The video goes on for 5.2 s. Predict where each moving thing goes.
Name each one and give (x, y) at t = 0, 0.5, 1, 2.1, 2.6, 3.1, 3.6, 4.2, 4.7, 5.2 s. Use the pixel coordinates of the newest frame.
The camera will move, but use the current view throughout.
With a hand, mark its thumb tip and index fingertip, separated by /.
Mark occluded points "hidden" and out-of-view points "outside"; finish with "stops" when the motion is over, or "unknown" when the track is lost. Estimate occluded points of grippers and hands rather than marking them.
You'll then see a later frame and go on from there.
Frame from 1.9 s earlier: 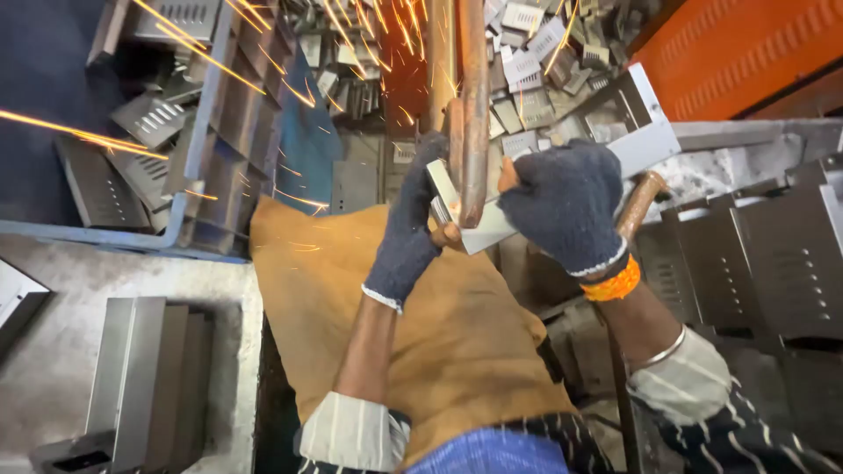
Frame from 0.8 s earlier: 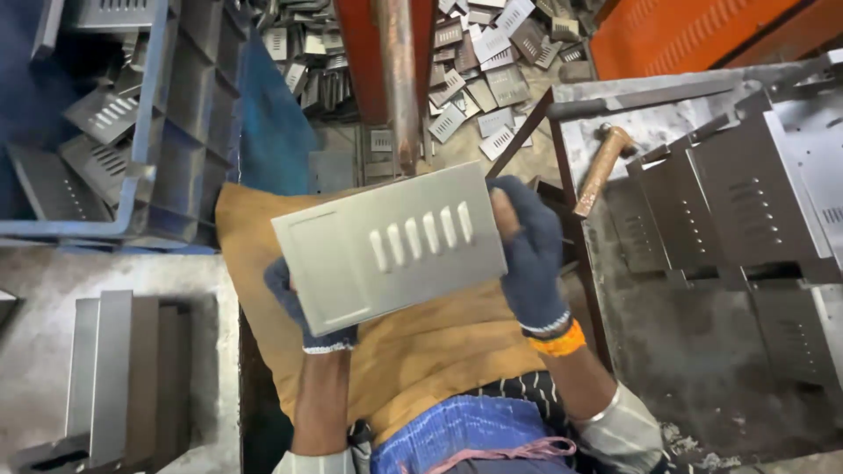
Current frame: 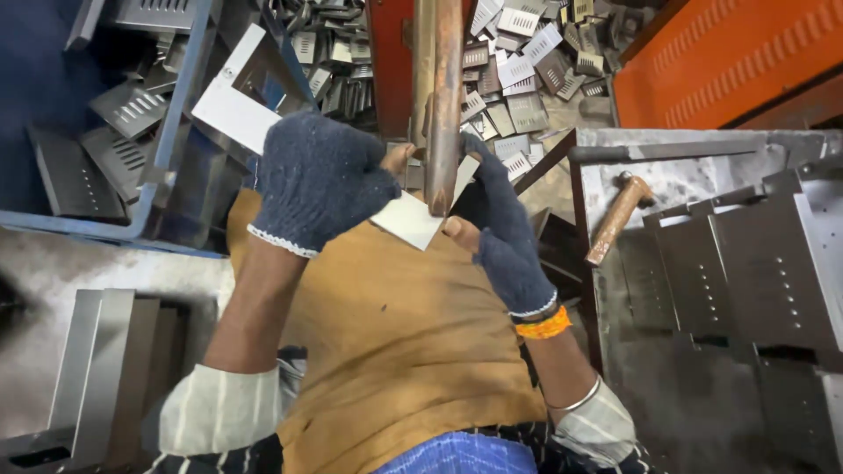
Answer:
folded metal housing with louvered end: (329, 158) (322, 136) (318, 139) (317, 138) (467, 315) outside outside (757, 308) stops
folded metal housing with vents and holes: (95, 382) (95, 382) (95, 382) (95, 382) (95, 382) hidden hidden (114, 360) (132, 412) (194, 268)
left hand: (413, 153)/(366, 178) (404, 148)/(370, 168) (403, 153)/(376, 168) (413, 150)/(378, 159) (508, 279)/(490, 316) (703, 376)/(762, 349) (655, 308)/(644, 303) (216, 292)/(152, 283) (70, 412)/outside (197, 330)/(216, 280)
right hand: (439, 225)/(464, 142) (435, 213)/(460, 143) (433, 216)/(464, 140) (453, 205)/(485, 125) (580, 258)/(529, 237) outside outside (387, 318)/(386, 307) (231, 376)/(194, 332) (289, 314)/(277, 269)

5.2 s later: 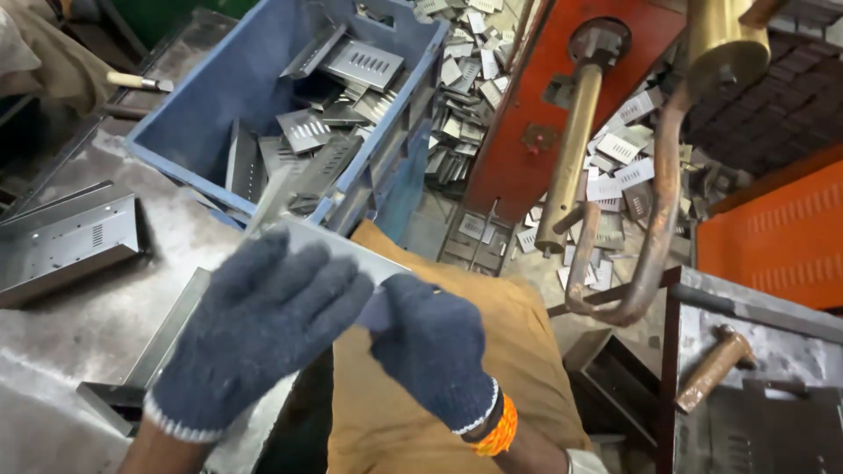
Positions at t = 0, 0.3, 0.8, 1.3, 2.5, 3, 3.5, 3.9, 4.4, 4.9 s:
folded metal housing with vents and holes: (323, 263) (412, 164) (433, 150) (438, 149) (478, 235) outside (650, 306) (650, 318) (669, 315) (684, 260)
louvered metal end plate: (362, 63) (362, 63) (353, 70) (359, 74) (262, 120) (434, 315) (455, 297) (515, 318) (524, 313) (538, 245)
left hand: (312, 318)/(349, 283) (328, 139)/(318, 119) (351, 76)/(346, 88) (355, 68)/(338, 94) (243, 143)/(230, 118) (427, 304)/(470, 321) (436, 302)/(479, 304) (492, 298)/(516, 315) (528, 335)/(501, 278) (564, 309)/(519, 222)
right hand: (378, 334)/(388, 291) (416, 233)/(453, 229) (435, 227)/(460, 237) (440, 232)/(473, 222) (457, 279)/(493, 281) (777, 339)/(795, 301) (619, 348)/(632, 319) (608, 372)/(621, 340) (614, 369)/(629, 338) (615, 308)/(611, 285)

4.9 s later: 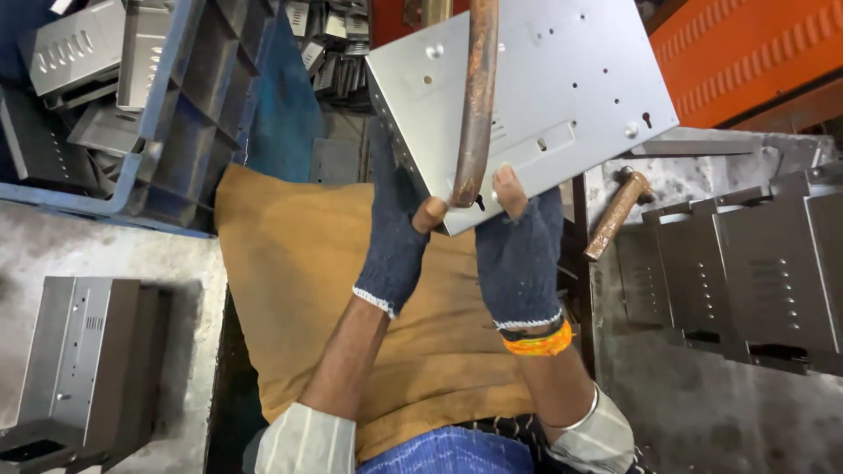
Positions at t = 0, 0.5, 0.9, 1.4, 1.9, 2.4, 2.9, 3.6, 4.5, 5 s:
folded metal housing with vents and holes: (520, 99) (525, 87) (528, 94) (530, 130) (539, 123) (544, 115) (530, 111) (490, 87) (425, 101) (445, 77)
louvered metal end plate: (399, 138) (406, 118) (406, 133) (434, 218) (494, 242) (497, 238) hidden hidden hidden hidden
left hand: (443, 204)/(386, 117) (446, 180)/(384, 99) (446, 191)/(385, 109) (364, 169)/(347, 119) (411, 212)/(439, 160) (422, 198)/(439, 167) (412, 223)/(431, 195) (451, 224)/(430, 173) (350, 233)/(341, 174) (358, 199)/(344, 163)
right hand: (501, 186)/(498, 161) (512, 156)/(511, 127) (508, 171)/(518, 130) (540, 206)/(541, 145) (590, 162)/(571, 132) (576, 163)/(578, 127) (561, 169)/(567, 122) (553, 115)/(538, 83) (484, 147)/(481, 89) (516, 125)/(497, 85)

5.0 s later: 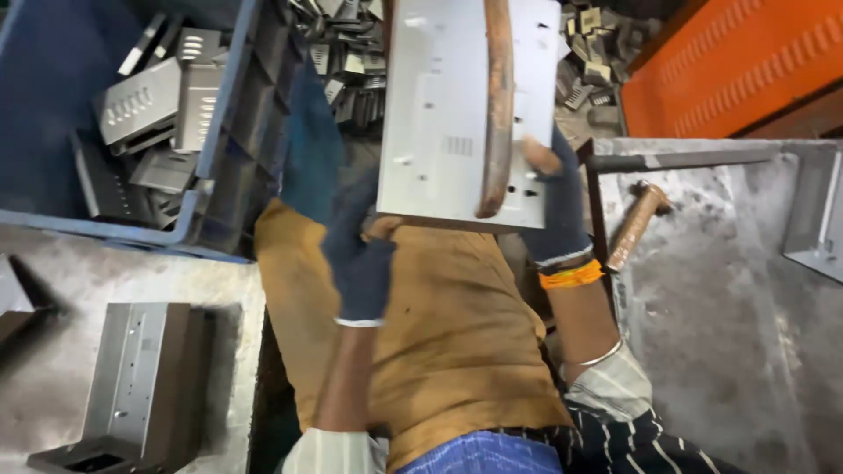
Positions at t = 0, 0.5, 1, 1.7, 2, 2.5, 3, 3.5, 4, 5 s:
folded metal housing with vents and holes: (468, 108) (511, 234) (556, 185) (551, 179) (587, 253) (555, 327) (447, 199) (418, 171) (433, 154) (642, 306)
louvered metal end plate: hidden (447, 206) (451, 202) (445, 199) (461, 261) (534, 304) (511, 206) (509, 202) (528, 193) (821, 340)
left hand: (394, 215)/(381, 185) (459, 202)/(437, 159) (470, 232)/(436, 145) (453, 210)/(442, 159) (349, 237)/(385, 200) (461, 259)/(434, 289) (459, 175)/(427, 190) (450, 191)/(431, 188) (470, 180)/(447, 179) (716, 328)/(697, 314)
right hand: (532, 145)/(513, 113) (512, 188)/(521, 206) (506, 184)/(534, 200) (516, 177)/(526, 185) (527, 206)/(557, 238) (592, 252)/(584, 228) (483, 242)/(510, 168) (484, 239)/(506, 174) (561, 207)/(525, 166) (789, 263)/(737, 294)

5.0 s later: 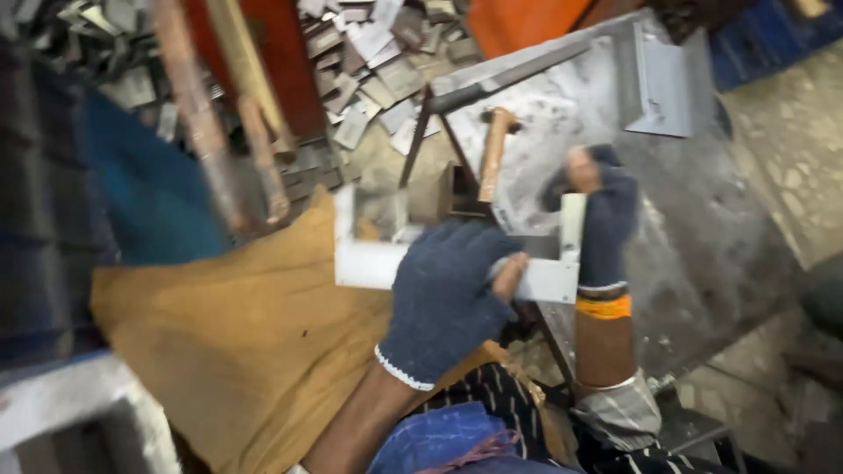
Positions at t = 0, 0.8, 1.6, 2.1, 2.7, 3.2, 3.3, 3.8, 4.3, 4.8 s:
folded metal housing with vents and holes: (454, 257) (575, 184) (520, 212) stops
louvered metal end plate: (572, 244) hidden (510, 219) stops
folded metal housing with vents and holes: hidden hidden outside hidden (67, 271) outside outside (360, 50) (264, 174) (290, 184)
louvered metal end plate: outside outside outside outside (19, 190) outside outside (208, 324) (197, 284) (286, 251)
left hand: (521, 250)/(507, 242) (443, 236)/(434, 243) outside outside outside outside outside (193, 317)/(235, 297) (190, 298)/(242, 256) (237, 247)/(292, 231)
right hand: (582, 152)/(558, 194) (508, 180)/(523, 159) (200, 424)/(182, 417) outside (219, 289)/(257, 277) (172, 309)/(223, 294) (133, 318)/(195, 298) (357, 160)/(370, 114) (335, 241)/(332, 199) (349, 243)/(354, 208)

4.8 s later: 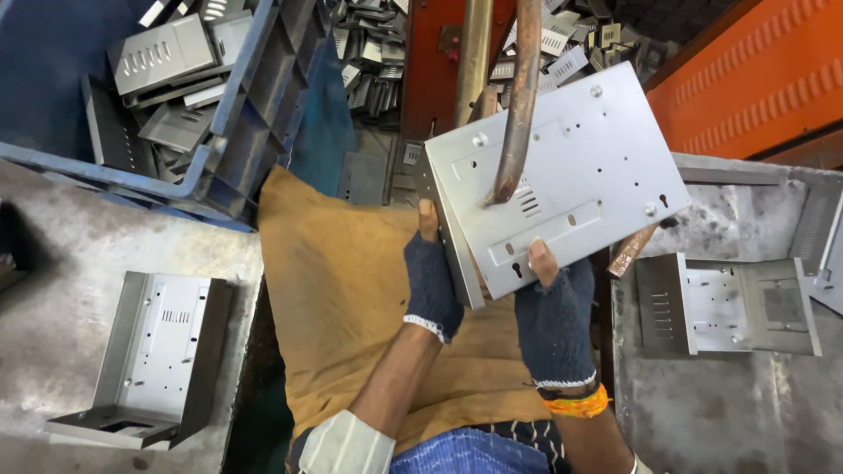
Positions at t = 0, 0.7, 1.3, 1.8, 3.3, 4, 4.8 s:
folded metal housing with vents and holes: (556, 178) (558, 154) (539, 109) (541, 108) (577, 135) (554, 107) (508, 111)
louvered metal end plate: (450, 226) (444, 200) (430, 130) (428, 135) hidden hidden hidden
left hand: (423, 204)/(459, 212) (486, 262)/(424, 186) (471, 189)/(424, 133) (468, 185)/(424, 128) (462, 213)/(477, 186) (500, 219)/(480, 172) (430, 225)/(421, 177)
right hand: (541, 248)/(547, 221) (546, 222)/(549, 192) (536, 159)/(528, 142) (488, 187)/(513, 149) (607, 180)/(610, 144) (612, 126)/(594, 100) (560, 148)/(555, 105)

